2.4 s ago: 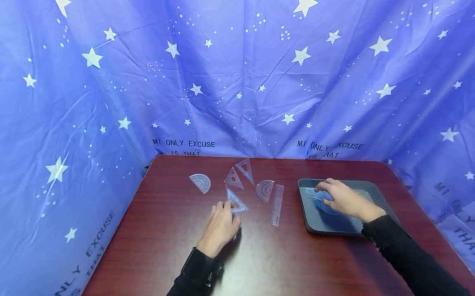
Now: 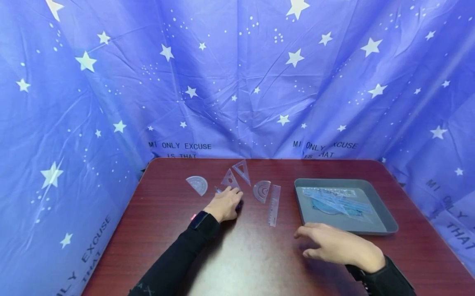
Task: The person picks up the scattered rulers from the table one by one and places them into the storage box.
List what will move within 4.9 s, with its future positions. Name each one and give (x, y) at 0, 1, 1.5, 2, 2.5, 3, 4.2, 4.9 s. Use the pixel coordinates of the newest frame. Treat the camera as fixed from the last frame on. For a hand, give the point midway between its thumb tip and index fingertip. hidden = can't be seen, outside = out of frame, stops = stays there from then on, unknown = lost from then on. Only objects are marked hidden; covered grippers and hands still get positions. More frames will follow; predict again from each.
light blue set square: (220, 192) (221, 193) (220, 193) (220, 192) (235, 191) (252, 194) (268, 208) (275, 206)
left hand: (241, 205) (239, 206) (238, 207) (239, 207) (253, 211) (270, 220) (289, 234) (293, 232)
right hand: (303, 249) (303, 250) (303, 250) (303, 250) (295, 237) (285, 217) (279, 226) (281, 222)

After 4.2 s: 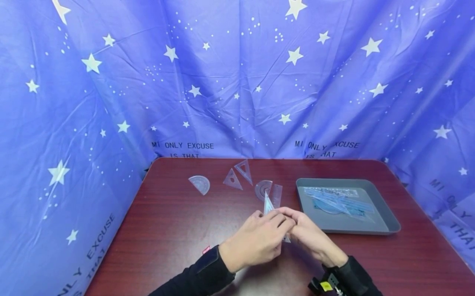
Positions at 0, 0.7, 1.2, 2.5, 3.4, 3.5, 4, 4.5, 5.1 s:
light blue set square: (269, 207) (276, 205) (291, 208) (329, 204) (330, 210) stops
left hand: (290, 232) (294, 231) (281, 221) (247, 219) (242, 220) (241, 220) (241, 217) (233, 211) (227, 211)
right hand: (281, 225) (282, 221) (297, 209) (329, 201) (333, 205) (333, 205) (328, 201) (309, 203) (284, 204)

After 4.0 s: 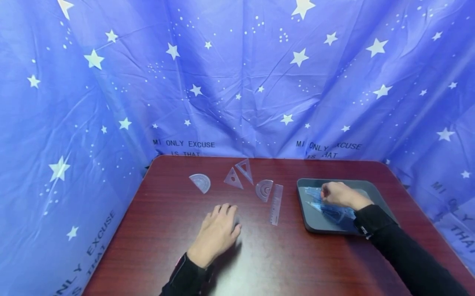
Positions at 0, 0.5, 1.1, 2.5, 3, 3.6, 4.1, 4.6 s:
clear straight ruler: (276, 205) (276, 205) (276, 205) (275, 191) (276, 192) (294, 190) (318, 185) (325, 193)
left hand: (241, 217) (233, 210) (228, 211) (227, 215) (226, 215) stops
right hand: (329, 202) (309, 204) (285, 204) (283, 200) (284, 199) (296, 190) (324, 193) (336, 198)

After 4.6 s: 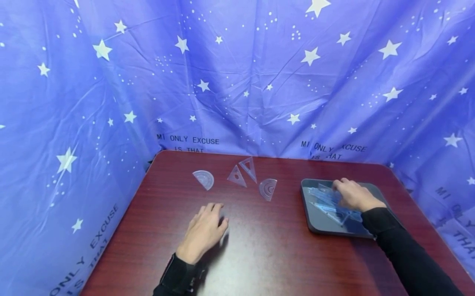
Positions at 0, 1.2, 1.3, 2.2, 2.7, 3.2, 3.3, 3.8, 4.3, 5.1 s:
clear semicircular protractor: (204, 178) (204, 178) (204, 178) (204, 178) (204, 178) (212, 183) (212, 182) (212, 184) (222, 189) (268, 199)
left hand: (227, 213) (227, 212) (226, 212) (216, 195) (211, 184) (214, 184) (214, 184) (211, 187) (220, 190) (265, 200)
right hand: (341, 200) (340, 199) (336, 197) (318, 214) (313, 238) (310, 252) (311, 251) (312, 243) (312, 219) (296, 208)

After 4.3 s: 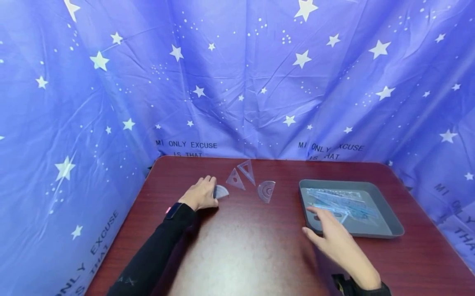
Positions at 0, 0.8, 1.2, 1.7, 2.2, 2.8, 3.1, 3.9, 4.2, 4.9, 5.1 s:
clear semicircular protractor: (220, 192) (262, 200) (274, 207) (278, 206) (297, 198) (332, 193) (342, 200) (342, 203) (340, 199) stops
left hand: (219, 193) (261, 201) (274, 209) (280, 208) (273, 207) (264, 207) (263, 207) (259, 206) (252, 197) (239, 176) (238, 177)
right hand: (308, 219) (291, 208) (282, 209) (284, 207) (308, 193) (331, 186) (339, 197) (340, 194) (332, 188) (293, 207) (282, 220)

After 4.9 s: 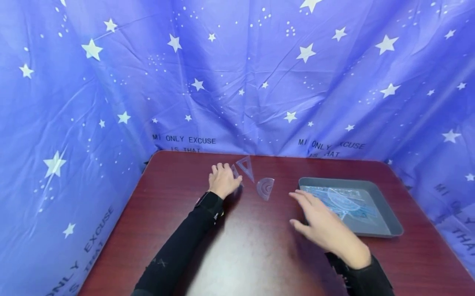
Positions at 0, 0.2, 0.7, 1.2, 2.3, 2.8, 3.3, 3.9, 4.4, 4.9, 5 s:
clear set square with round hole: (235, 173) (235, 173) (234, 172) (231, 171) (249, 172) (267, 185) (276, 202) (280, 208) (295, 207) (334, 183) (339, 183)
left hand: (237, 173) (237, 174) (237, 174) (233, 174) (250, 175) (269, 188) (278, 206) (281, 215) (273, 210) (260, 212) (260, 212)
right hand: (294, 207) (283, 220) (278, 230) (280, 231) (281, 220) (284, 208) (282, 207) (283, 212) (303, 201) (337, 187) (344, 186)

